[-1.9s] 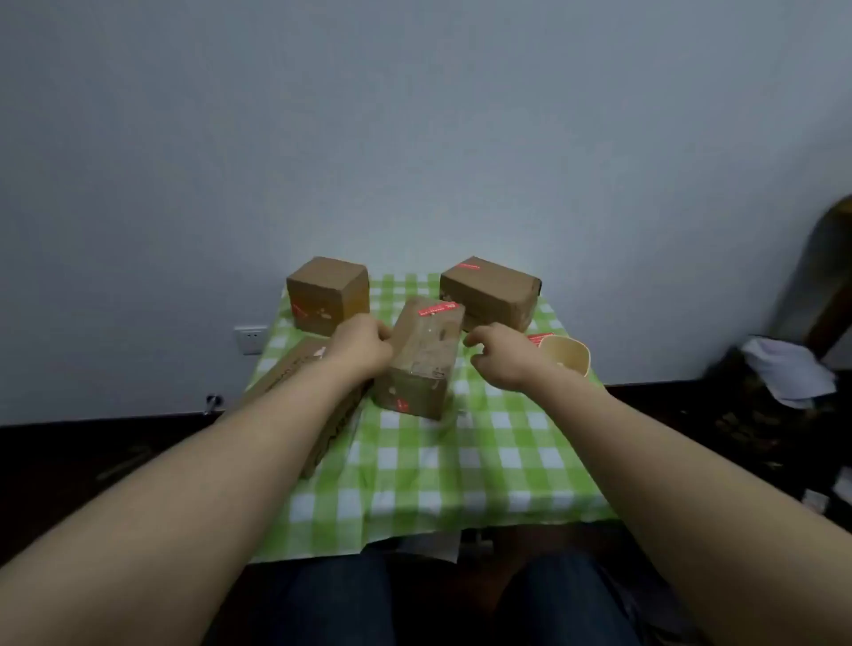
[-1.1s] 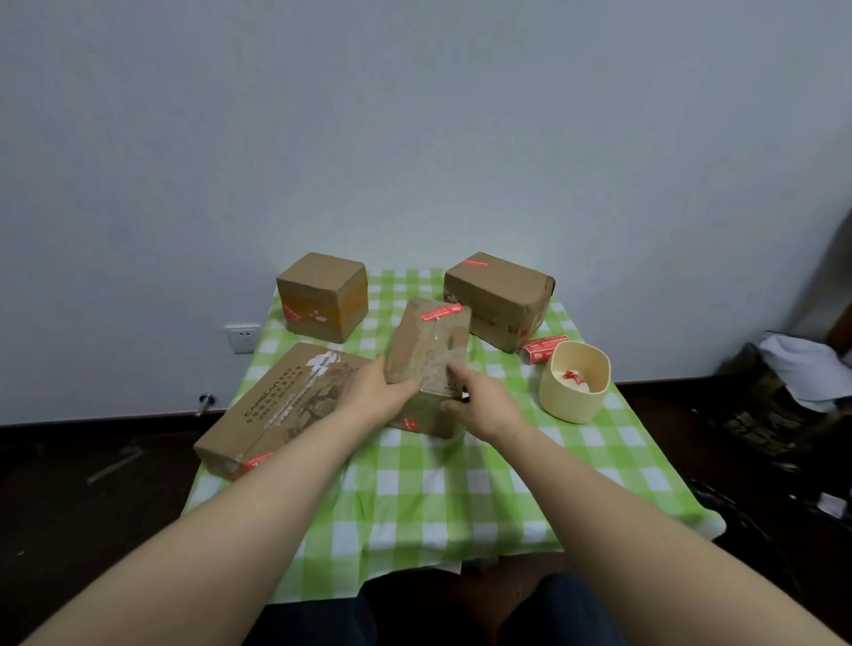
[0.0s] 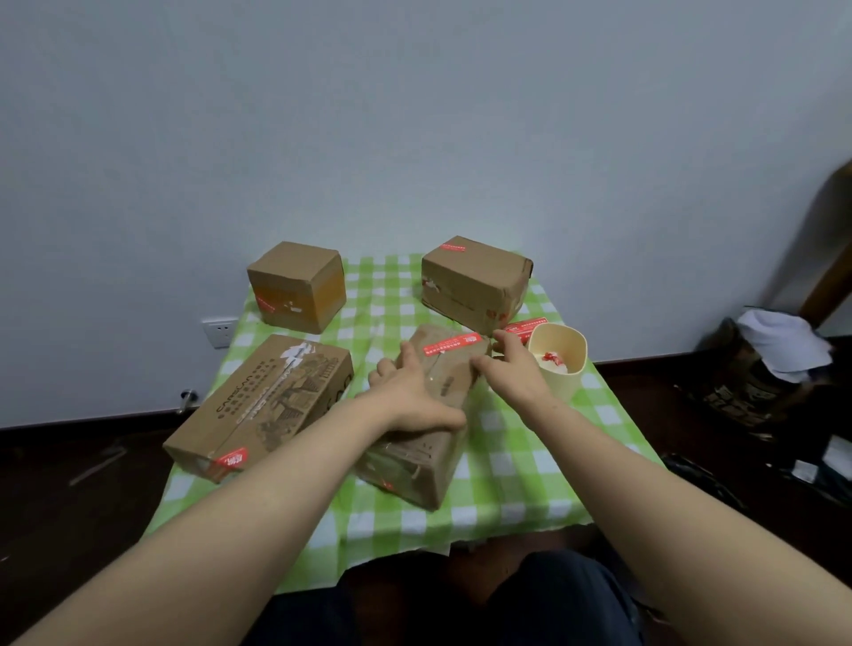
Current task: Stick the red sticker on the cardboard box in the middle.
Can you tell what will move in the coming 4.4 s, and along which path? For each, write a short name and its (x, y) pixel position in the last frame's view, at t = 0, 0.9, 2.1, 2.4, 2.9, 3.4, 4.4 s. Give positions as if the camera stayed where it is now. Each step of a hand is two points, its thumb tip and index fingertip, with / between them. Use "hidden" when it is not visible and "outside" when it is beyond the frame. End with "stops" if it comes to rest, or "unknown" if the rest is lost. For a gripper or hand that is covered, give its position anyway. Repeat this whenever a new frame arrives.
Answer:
long cardboard box with white shipping label: (423, 420) (434, 444) stops
red sticker strip: (451, 344) (482, 387) (483, 387) (487, 388) (481, 385) (473, 385) (470, 385)
left hand: (461, 422)/(405, 335) (495, 417)/(461, 355) (497, 419)/(459, 362) (497, 421)/(477, 370) (498, 423)/(471, 363) stops
right hand: (476, 358)/(487, 332) (512, 386)/(516, 400) (513, 385)/(506, 376) (508, 383)/(503, 375) (509, 393)/(498, 382) (496, 371)/(494, 371) (496, 374)/(485, 365)

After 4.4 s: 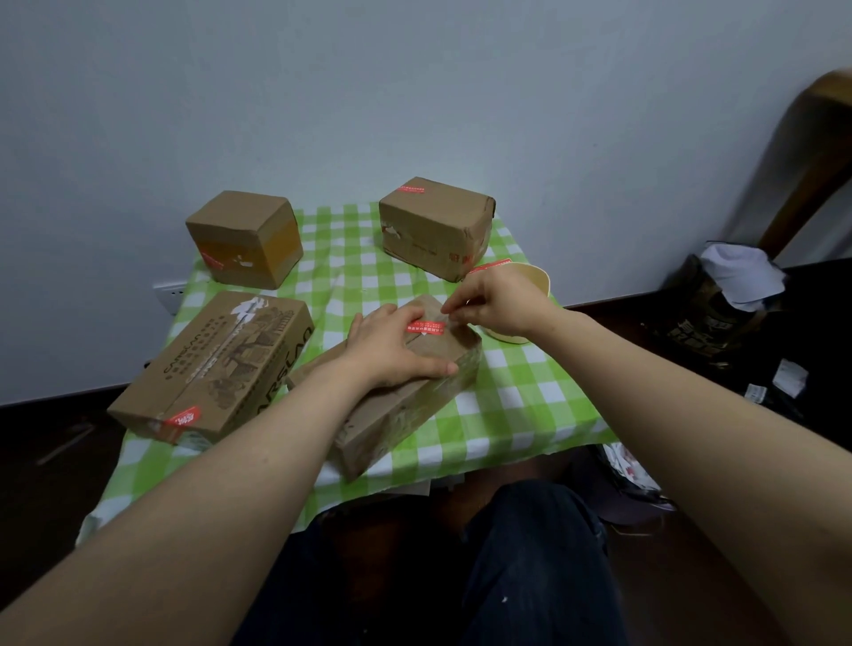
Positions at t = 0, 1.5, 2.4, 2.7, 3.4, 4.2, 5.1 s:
red sticker strip: (429, 326) (427, 308) (459, 289) (458, 290) (487, 245) (443, 266) (454, 271)
left hand: (457, 365)/(425, 307) (458, 367)/(418, 313) (394, 365)/(360, 345) (377, 344)/(344, 321) (378, 348)/(377, 362) (397, 419)/(380, 326) (392, 366)/(378, 312)
right hand: (454, 313)/(442, 305) (448, 287)/(448, 294) (463, 295)/(468, 315) (460, 297)/(470, 329) (481, 246)/(461, 294) (444, 272)/(442, 305) (460, 281)/(475, 314)

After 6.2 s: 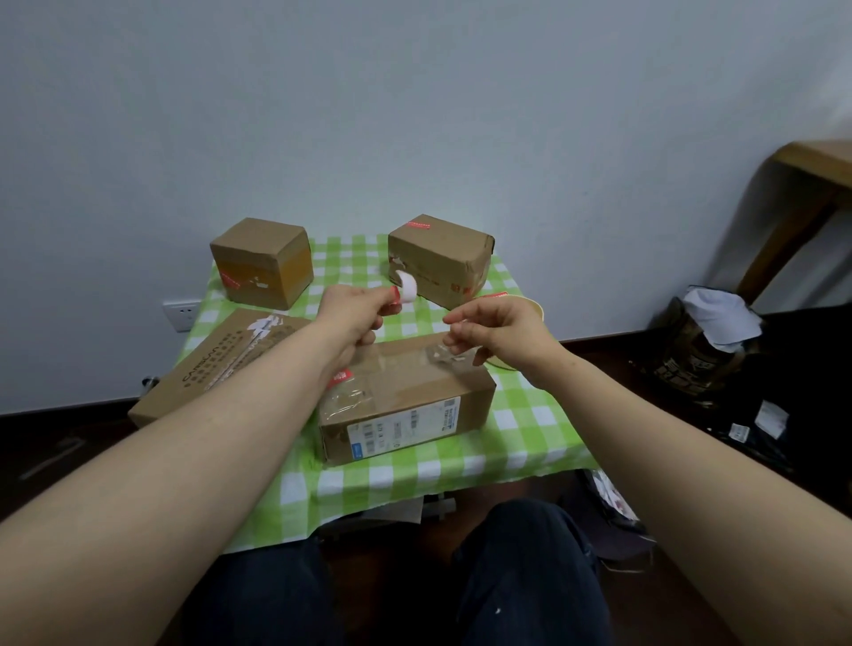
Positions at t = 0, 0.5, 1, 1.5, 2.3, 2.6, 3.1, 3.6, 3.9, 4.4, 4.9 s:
red sticker strip: (405, 286) (425, 307) (431, 306) (441, 332) (446, 357) stops
left hand: (397, 295)/(395, 303) (431, 296)/(423, 296) (420, 296)/(409, 299) (419, 324)/(415, 333) (422, 352)/(411, 366) (424, 352)/(409, 365) (425, 354)/(408, 364) stops
right hand: (454, 328)/(447, 322) (427, 314)/(431, 327) (456, 323)/(455, 313) (464, 339)/(468, 325) (463, 351)/(466, 342) (463, 351)/(465, 341) (464, 351)/(461, 343) (465, 347)/(455, 342) (468, 346)/(456, 344) (475, 346)/(465, 345) (457, 347)/(464, 365)

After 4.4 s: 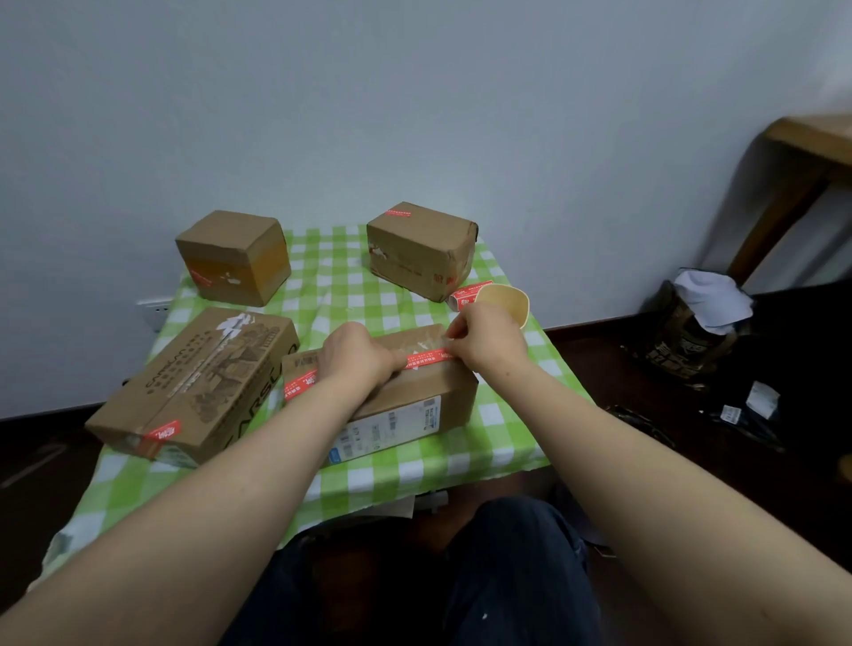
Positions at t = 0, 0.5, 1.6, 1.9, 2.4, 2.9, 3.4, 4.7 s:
red sticker strip: (427, 357) (422, 361) (421, 366) (419, 364) (425, 362) (416, 367) (376, 351) (376, 351)
left hand: (403, 355)/(379, 366) (405, 354)/(381, 365) (404, 358)/(379, 357) (394, 353)/(390, 341) (433, 401)/(433, 342) (420, 410)/(425, 348) (376, 376)/(382, 352) (323, 367)/(324, 361)
right hand: (456, 340)/(446, 338) (437, 341)/(446, 359) (446, 342)/(446, 357) (446, 341)/(445, 356) (446, 343)/(445, 358) (446, 339)/(443, 356) (457, 339)/(451, 364) (345, 357)/(339, 349)

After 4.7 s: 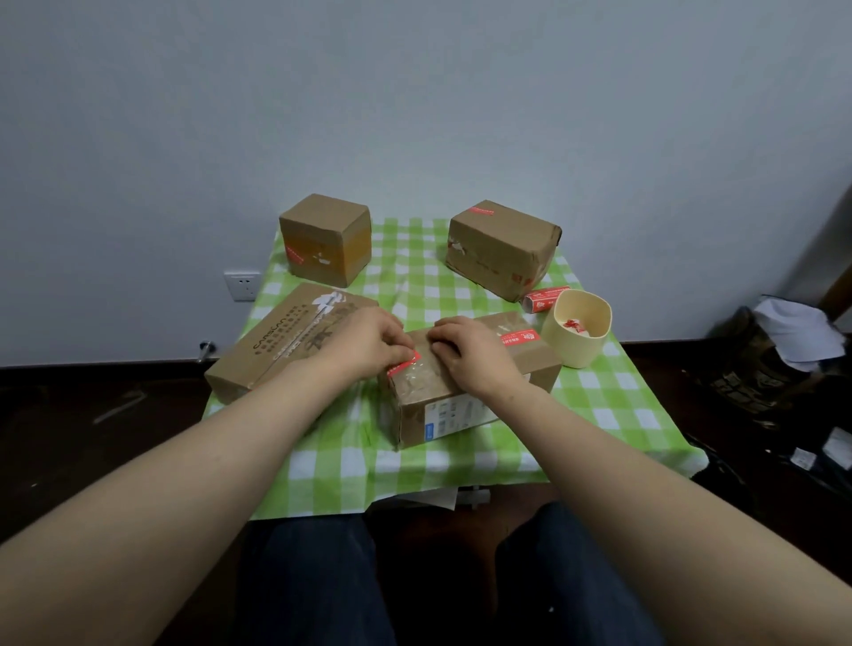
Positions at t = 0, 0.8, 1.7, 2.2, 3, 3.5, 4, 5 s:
long cardboard box with white shipping label: (469, 377) (469, 378) (458, 353) (460, 343) (475, 323) stops
red sticker strip: (405, 362) (401, 365) (410, 327) (410, 327) (502, 254) (500, 247) (494, 247) (491, 247)
left hand: (415, 350)/(415, 343) (414, 349)/(412, 341) (429, 382)/(386, 259) (443, 376)/(370, 276) (503, 308)/(461, 211) (506, 292)/(467, 209) (501, 288)/(465, 213) (499, 290)/(458, 213)
right hand: (436, 342)/(428, 335) (435, 346)/(427, 335) (448, 377)/(432, 288) (442, 376)/(432, 303) (516, 265)/(511, 260) (500, 244)/(505, 246) (493, 239)/(497, 238) (495, 235)/(494, 239)

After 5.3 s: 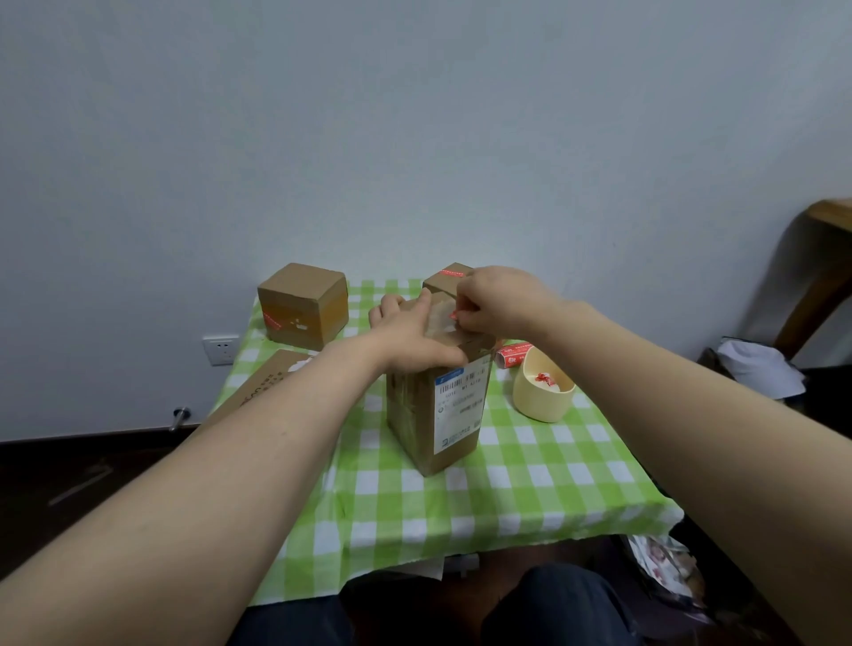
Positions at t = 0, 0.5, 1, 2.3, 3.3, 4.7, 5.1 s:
long cardboard box with white shipping label: (439, 385) (439, 385) (438, 386) (438, 384) (434, 388) (439, 445) (436, 446)
red sticker strip: (455, 316) (456, 315) (459, 311) (464, 305) (450, 304) (381, 447) (381, 449)
left hand: (464, 355)/(426, 284) (464, 355)/(425, 284) (463, 356)/(425, 284) (461, 357)/(427, 286) (454, 372)/(397, 286) (392, 420)/(392, 420) (389, 419)/(391, 417)
right hand: (456, 309)/(463, 306) (456, 308)/(468, 309) (459, 305)/(470, 314) (476, 298)/(476, 309) (462, 296)/(461, 306) (408, 419)/(406, 410) (408, 420)/(404, 405)

